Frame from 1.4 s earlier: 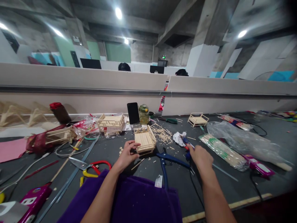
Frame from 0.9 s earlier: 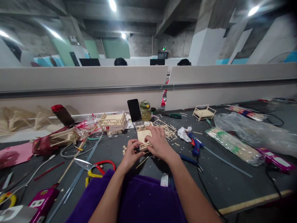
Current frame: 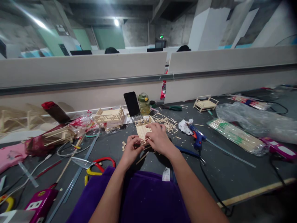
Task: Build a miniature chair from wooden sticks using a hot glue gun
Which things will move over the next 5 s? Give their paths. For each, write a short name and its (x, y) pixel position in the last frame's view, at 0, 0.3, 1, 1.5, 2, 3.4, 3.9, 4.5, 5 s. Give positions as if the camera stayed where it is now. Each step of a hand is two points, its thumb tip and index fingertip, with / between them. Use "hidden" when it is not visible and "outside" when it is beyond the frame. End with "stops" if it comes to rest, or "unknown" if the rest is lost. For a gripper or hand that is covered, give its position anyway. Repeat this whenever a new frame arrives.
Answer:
left hand: (144, 147)/(144, 143) (144, 147)/(144, 143) (145, 147)/(143, 143) (145, 146)/(143, 143) (145, 146)/(144, 143) (148, 141)/(147, 140) (149, 141)/(148, 140) (149, 140)/(149, 140) (143, 146)/(143, 142)
right hand: (148, 140)/(147, 140) (148, 140)/(147, 140) (148, 140)/(147, 140) (148, 140)/(147, 140) (147, 140)/(147, 140) (161, 141)/(159, 140) (158, 141)/(157, 143) (152, 139)/(152, 142) (153, 138)/(153, 142)

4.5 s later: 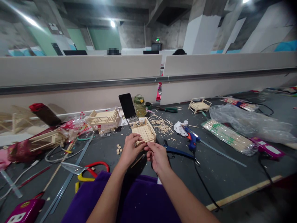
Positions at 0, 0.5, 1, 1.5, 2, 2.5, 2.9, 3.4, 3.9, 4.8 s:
miniature wooden stick chair: (143, 131) (143, 133) (143, 132) (144, 132) (136, 132) stops
left hand: (144, 143)/(144, 143) (138, 149)/(139, 145) (138, 147)/(139, 147) (139, 147)/(139, 146) (133, 142)/(131, 141) (127, 138)/(126, 136) (126, 137)/(125, 136) (128, 134)/(128, 133) (130, 131)/(130, 131) (130, 131)/(130, 132)
right hand: (147, 141)/(147, 145) (148, 141)/(148, 144) (148, 141)/(149, 144) (148, 140)/(149, 144) (142, 133)/(141, 136) (136, 143)/(134, 135) (142, 139)/(143, 137) (143, 138)/(143, 138) stops

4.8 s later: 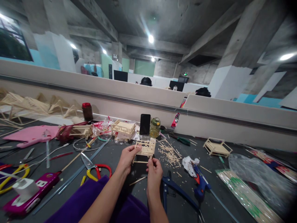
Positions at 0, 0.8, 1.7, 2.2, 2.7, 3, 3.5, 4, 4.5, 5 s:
small wooden disc: hidden hidden hidden hidden hidden hidden hidden (127, 162) (135, 165) (139, 167)
left hand: (143, 147)/(142, 148) (143, 147)/(142, 148) (135, 158)/(135, 152) (136, 164)/(138, 161) (124, 151)/(125, 151) (118, 148)/(116, 145) (122, 153)/(123, 153) (125, 165)/(125, 166) (136, 167)/(134, 165) (135, 167)/(137, 158)
right hand: (151, 159)/(149, 160) (150, 159)/(149, 160) (152, 159)/(151, 160) (158, 164)/(155, 166) (167, 160)/(167, 171) (167, 159)/(181, 152) (161, 161)/(161, 157) (159, 164)/(158, 160) (136, 167)/(136, 167) (141, 167)/(139, 168)

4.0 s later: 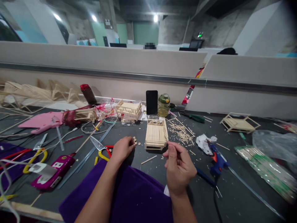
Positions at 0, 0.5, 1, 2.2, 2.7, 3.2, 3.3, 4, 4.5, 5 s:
small wooden disc: (135, 143) (143, 148) (147, 149) (151, 142) (152, 143) (151, 143) (152, 144) (152, 144) hidden hidden
left hand: (133, 146)/(133, 147) (144, 149)/(142, 147) (143, 149)/(145, 139) (152, 146)/(151, 144) (152, 145)/(149, 145) (152, 146)/(150, 145) (152, 146)/(150, 145) (151, 146)/(150, 145) (149, 144)/(147, 144) (145, 141)/(144, 141)
right hand: (171, 147)/(169, 143) (144, 150)/(145, 149) (150, 149)/(148, 149) (156, 144)/(152, 141) (156, 145)/(153, 143) (154, 145)/(152, 146) (154, 146)/(152, 147) (154, 146)/(154, 147) (174, 141)/(175, 139) (164, 142)/(168, 137)

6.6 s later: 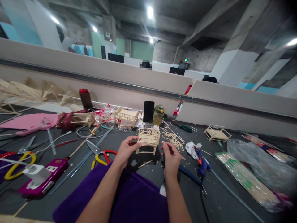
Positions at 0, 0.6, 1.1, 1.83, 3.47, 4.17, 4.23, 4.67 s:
miniature wooden stick chair: (148, 139) (148, 138) (149, 135) (157, 143) hidden (150, 138) stops
left hand: (143, 144)/(141, 140) (141, 140)/(137, 131) (150, 143)/(140, 123) (151, 148)/(152, 134) unknown
right hand: (164, 143)/(163, 144) (161, 143)/(160, 144) (162, 143)/(160, 144) (172, 143)/(172, 146) (170, 145)/(169, 147) (172, 143)/(172, 145) (172, 143)/(171, 145) (168, 143)/(167, 145)

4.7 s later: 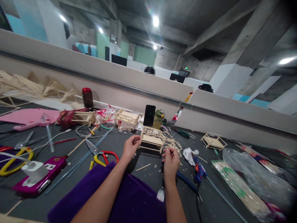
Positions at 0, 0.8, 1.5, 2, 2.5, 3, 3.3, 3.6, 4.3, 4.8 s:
left hand: (142, 142)/(141, 138) (143, 141)/(141, 139) (139, 147)/(139, 143) (138, 130)/(137, 128) (151, 130)/(151, 130) (151, 130)/(151, 128) (151, 130)/(151, 128) (140, 127)/(137, 127) (133, 143)/(135, 140) (136, 150)/(136, 150)
right hand: (168, 148)/(167, 150) (144, 158)/(142, 161) (146, 155)/(145, 159) (164, 150)/(165, 146) (164, 151)/(164, 145) (163, 151)/(162, 145) (165, 151)/(165, 145) (168, 150)/(166, 145) (162, 149)/(163, 151) (158, 151)/(163, 151)

